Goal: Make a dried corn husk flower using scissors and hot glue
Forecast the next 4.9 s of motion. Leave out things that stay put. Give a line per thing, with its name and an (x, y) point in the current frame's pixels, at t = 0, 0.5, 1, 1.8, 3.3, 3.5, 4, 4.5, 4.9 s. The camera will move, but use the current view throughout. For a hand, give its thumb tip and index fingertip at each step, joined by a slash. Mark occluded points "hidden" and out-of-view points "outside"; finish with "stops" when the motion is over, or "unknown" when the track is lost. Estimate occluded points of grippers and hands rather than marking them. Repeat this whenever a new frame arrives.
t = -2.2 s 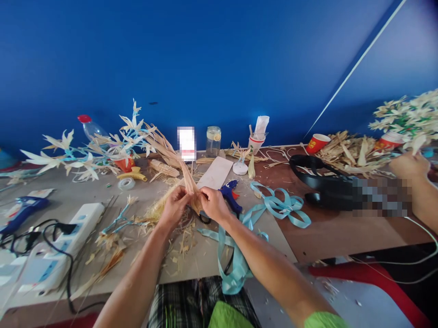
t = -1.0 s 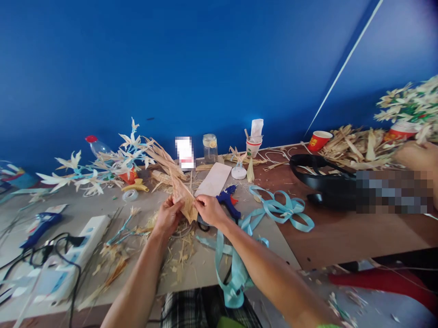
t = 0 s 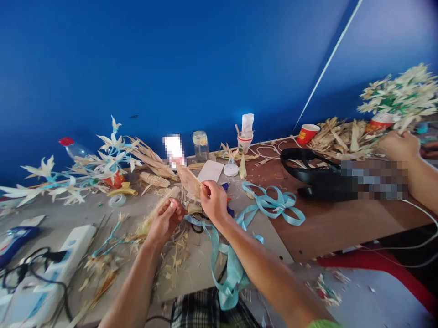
dried corn husk piece: (190, 183) (168, 197) (161, 201) (171, 204) (159, 201) (158, 200) stops
left hand: (176, 202)/(177, 207) (174, 203)/(178, 199) (167, 198)/(169, 197) (176, 201)/(179, 202) (165, 198)/(165, 196) (162, 197)/(161, 196) (159, 197)/(160, 195) stops
right hand: (204, 187)/(201, 187) (182, 207)/(182, 209) (182, 207)/(184, 198) (196, 189)/(194, 196) (191, 206)/(192, 209) (191, 207)/(187, 209) (195, 218)/(192, 217) (195, 222)/(198, 213) (199, 222)/(202, 217)

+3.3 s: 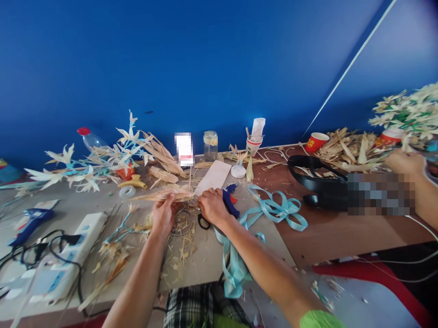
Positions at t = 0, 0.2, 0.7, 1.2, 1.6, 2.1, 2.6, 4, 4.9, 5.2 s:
black-handled scissors: (203, 220) (203, 220) (203, 220) (201, 215) (203, 214) (202, 202) (193, 202) (190, 206) stops
left hand: (175, 194)/(175, 192) (172, 193)/(171, 191) stops
right hand: (199, 203)/(199, 206) (199, 204)/(195, 206) (203, 215)/(199, 214) (202, 219)/(204, 211) (205, 219)/(208, 215) (209, 208)/(206, 203) (190, 205)/(190, 200) (184, 212)/(189, 207) (184, 211)/(190, 212) (184, 211)/(189, 213)

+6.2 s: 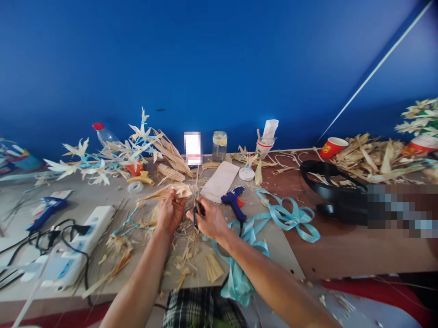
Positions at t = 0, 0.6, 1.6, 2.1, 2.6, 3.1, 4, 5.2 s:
dried corn husk piece: (174, 191) (176, 191) (187, 194) (196, 193) (203, 196) (210, 194) (203, 191) (187, 185)
black-handled scissors: (196, 206) (196, 206) (208, 197) (211, 196) (211, 195) (222, 192) (218, 193) (210, 199)
left hand: (176, 190)/(176, 189) (177, 190)/(177, 189) (193, 196)/(193, 193) (195, 198)/(197, 194) (202, 204)/(202, 201) (207, 208)/(205, 197) (191, 196)/(190, 193) (178, 194)/(176, 189)
right hand: (191, 212)/(194, 206) (190, 212)/(195, 211) (199, 204)/(204, 190) (202, 202)/(206, 193) (203, 200)/(208, 192) (215, 190)/(219, 188) (211, 195)/(213, 190) (201, 201)/(204, 198)

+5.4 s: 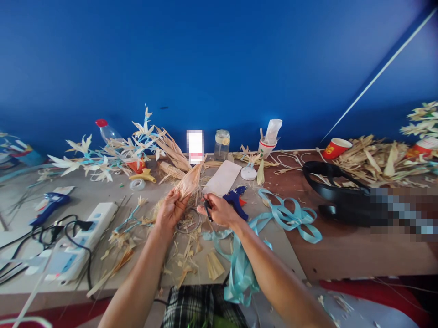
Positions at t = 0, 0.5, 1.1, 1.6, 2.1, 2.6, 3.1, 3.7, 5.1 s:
dried corn husk piece: (189, 184) (195, 186) (191, 186) (191, 186) (193, 189) (192, 192) (192, 194) (194, 196) (203, 194)
black-handled scissors: (206, 205) (202, 204) (204, 203) (204, 203) (205, 203) (206, 202) (208, 201) (209, 201) (210, 195)
left hand: (180, 193)/(177, 187) (185, 195)/(184, 189) (183, 195)/(182, 189) (183, 194)/(180, 189) (186, 193)/(183, 191) (188, 195)/(187, 191) (189, 195)/(188, 192) (193, 197)/(192, 193) (201, 195)/(205, 196)
right hand: (197, 209)/(202, 205) (195, 213)/(202, 209) (197, 212)/(204, 212) (198, 212)/(204, 211) (197, 211)/(204, 210) (198, 208)/(204, 209) (202, 208)/(208, 210) (202, 207)/(208, 208) (202, 201)/(207, 187)

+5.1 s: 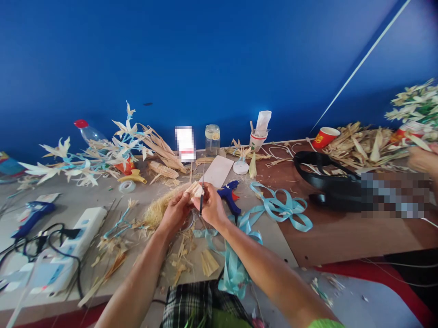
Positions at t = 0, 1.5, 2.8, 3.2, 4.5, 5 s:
dried corn husk piece: (194, 192) (191, 197) (193, 193) (186, 193) (174, 185) (182, 187)
black-handled scissors: (202, 193) (205, 190) (206, 191) (210, 187) (193, 205) (191, 208)
left hand: (192, 193)/(196, 194) (188, 198)/(188, 195) (191, 197)/(190, 196) (185, 194)/(185, 194) (175, 190)/(171, 190) (182, 193)/(179, 192)
right hand: (193, 200)/(198, 185) (196, 198)/(200, 189) (195, 196)/(201, 186) (198, 194)/(202, 184) (184, 216)/(188, 206) (183, 217)/(187, 211)

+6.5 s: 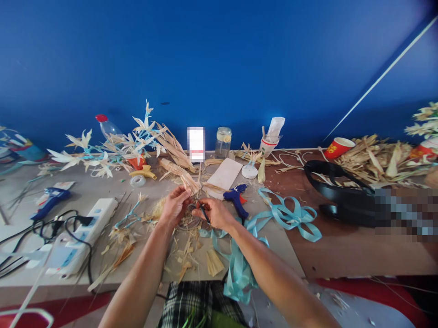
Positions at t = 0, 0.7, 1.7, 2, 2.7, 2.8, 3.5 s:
dried corn husk piece: (190, 184) (189, 186) (194, 189) (198, 191) stops
black-handled scissors: (201, 206) (200, 207) (202, 205) (205, 202) (216, 190) stops
left hand: (191, 191)/(188, 191) (188, 188)/(185, 191) (194, 192)/(191, 196) (195, 194)/(194, 196) (203, 196)/(199, 198) (201, 195)/(198, 197) (194, 193)/(192, 187)
right hand: (191, 213)/(199, 214) (191, 214)/(198, 215) (192, 213)/(199, 214) (195, 204)/(200, 205) (209, 195)/(212, 187) stops

